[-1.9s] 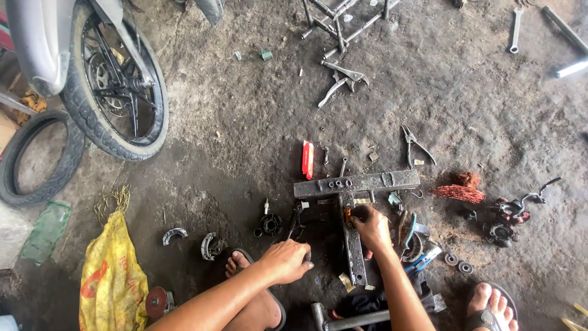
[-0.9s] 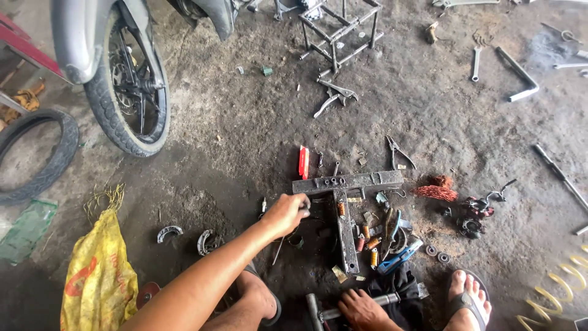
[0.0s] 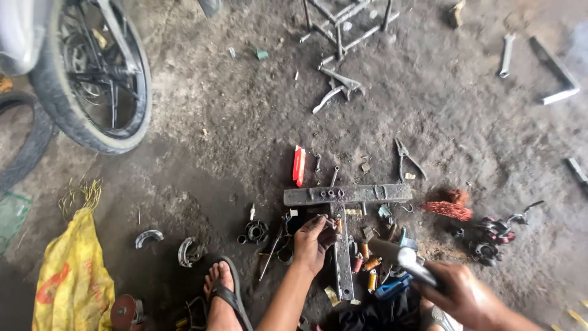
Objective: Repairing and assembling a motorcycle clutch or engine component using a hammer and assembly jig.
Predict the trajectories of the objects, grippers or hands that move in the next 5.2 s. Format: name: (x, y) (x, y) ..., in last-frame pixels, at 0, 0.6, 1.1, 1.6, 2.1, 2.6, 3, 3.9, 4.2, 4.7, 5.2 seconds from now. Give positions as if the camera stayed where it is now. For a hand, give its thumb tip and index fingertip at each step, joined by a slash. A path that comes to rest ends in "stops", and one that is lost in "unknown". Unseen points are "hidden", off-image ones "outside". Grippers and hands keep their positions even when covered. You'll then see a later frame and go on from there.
metal hammer with steel handle: (411, 264) (400, 247) (390, 241) (374, 240) (372, 240) (366, 236) (370, 236) (369, 238) (371, 239) (378, 228) (354, 220)
small dark metal punch: (328, 223) (330, 227) (330, 233) (339, 235) (337, 238) hidden hidden hidden hidden (331, 237) (328, 236)
left hand: (324, 218)/(327, 218) (339, 224)/(335, 218) (341, 229)/(335, 223) (343, 232)/(340, 222) (341, 233)/(339, 224) (342, 234)/(340, 226) (342, 235)/(340, 225) (342, 235)/(340, 225) (341, 236)/(338, 224) (341, 232)/(335, 227) (340, 232)/(334, 229)
right hand: (416, 293)/(419, 284) (400, 271)/(410, 268) (394, 269)/(398, 261) (381, 265)/(387, 257) (376, 264)/(384, 254) (376, 263)/(386, 255) (380, 263)/(386, 252) (378, 263)/(385, 253) (378, 262)/(383, 248) (378, 254)/(381, 250) (348, 241)/(353, 236)

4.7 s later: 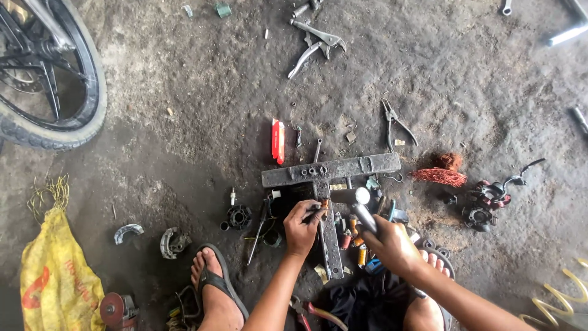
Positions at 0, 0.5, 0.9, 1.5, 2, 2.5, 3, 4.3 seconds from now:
metal hammer with steel handle: (363, 211) (335, 201) (349, 205) (369, 226) (345, 231) (345, 233) (351, 237) (359, 250)
left hand: (323, 210)/(317, 204) (322, 209)/(317, 205) (321, 214)/(317, 207) (326, 216)/(322, 209) (322, 220)/(321, 211) (325, 223)/(321, 215) stops
right hand: (363, 233)/(366, 227) (331, 219)/(337, 212) (344, 226)/(349, 209) (367, 241)/(372, 229) (357, 251)/(355, 223) (356, 253)/(355, 229) (363, 256)/(369, 240) (361, 262)/(367, 246)

